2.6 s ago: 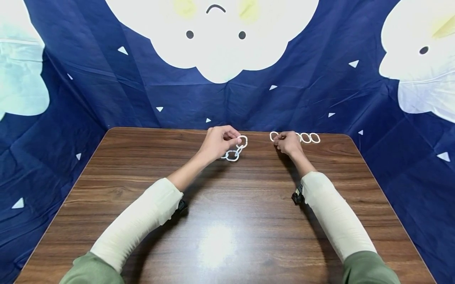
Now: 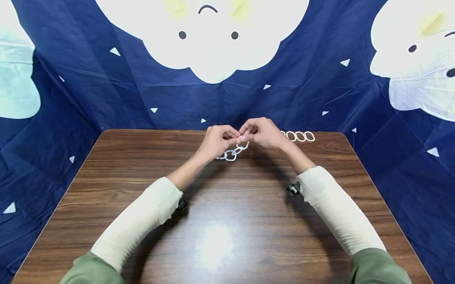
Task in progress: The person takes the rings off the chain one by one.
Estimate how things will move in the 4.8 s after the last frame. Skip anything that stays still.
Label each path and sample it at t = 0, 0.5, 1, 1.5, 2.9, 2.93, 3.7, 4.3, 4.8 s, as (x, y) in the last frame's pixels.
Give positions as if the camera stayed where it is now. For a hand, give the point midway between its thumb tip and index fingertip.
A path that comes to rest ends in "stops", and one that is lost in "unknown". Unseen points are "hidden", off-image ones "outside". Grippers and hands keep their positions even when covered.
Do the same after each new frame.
white plastic ring: (243, 142) (244, 140) (243, 139) (242, 139) (242, 141) (242, 142) (253, 143) stops
left hand: (235, 138) (232, 143) (233, 150) (230, 146) (229, 145) (229, 145) (228, 141) stops
right hand: (234, 137) (238, 133) (238, 134) (240, 133) (241, 143) (241, 143) (251, 142) (249, 148) (251, 147)

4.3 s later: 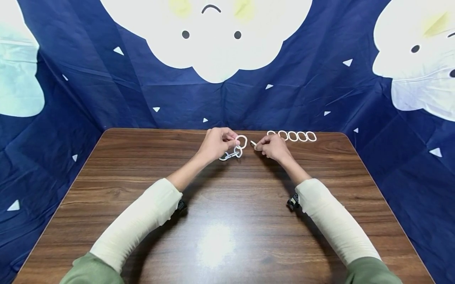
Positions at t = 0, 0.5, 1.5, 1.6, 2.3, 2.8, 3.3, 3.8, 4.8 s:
white plastic ring: (255, 144) (256, 142) (259, 138) (260, 138) stops
right hand: (251, 148) (253, 147) (251, 144) (250, 145) (243, 147) (244, 146) (243, 139) stops

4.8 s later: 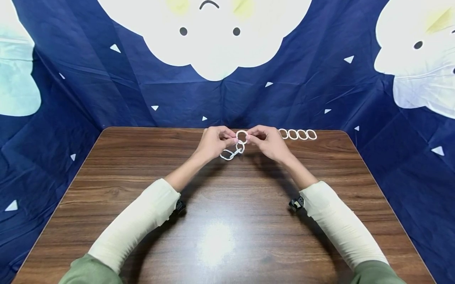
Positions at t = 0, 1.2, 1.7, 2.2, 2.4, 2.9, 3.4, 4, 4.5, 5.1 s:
white plastic ring: (242, 137) (241, 135) (243, 138) (247, 143) (247, 143) (248, 144) (252, 145) (262, 154) (277, 155) (295, 153)
right hand: (240, 137) (238, 135) (242, 136) (244, 139) (245, 140) (246, 142) (251, 142) (260, 152) (276, 153) (295, 151)

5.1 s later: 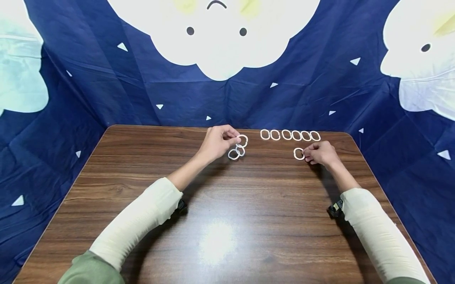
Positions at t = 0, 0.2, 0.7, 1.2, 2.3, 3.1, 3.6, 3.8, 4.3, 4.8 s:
white plastic ring: (299, 154) (306, 152) (317, 149) (318, 148) stops
right hand: (298, 152) (305, 151) (315, 148) (317, 146) (310, 140) (271, 147) (254, 149) (249, 145) (241, 137) (239, 137)

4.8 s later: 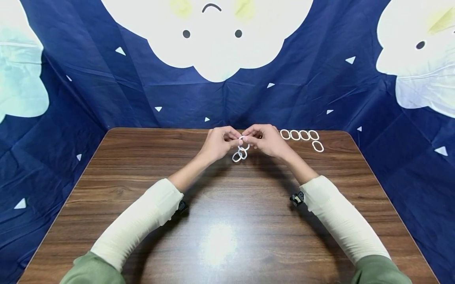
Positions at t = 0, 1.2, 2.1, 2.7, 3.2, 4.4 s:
white plastic ring: (244, 143) (246, 138) (251, 142) (253, 146) (256, 143) (288, 154)
left hand: (236, 139) (242, 153) (236, 145) (234, 144) stops
right hand: (237, 138) (240, 134) (247, 136) (250, 141) (254, 140) (287, 152)

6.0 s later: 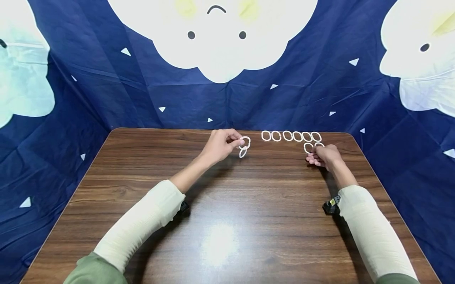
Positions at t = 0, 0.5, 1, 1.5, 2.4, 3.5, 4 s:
right hand: (305, 153) (290, 146) (262, 141) (247, 145) (244, 146) stops

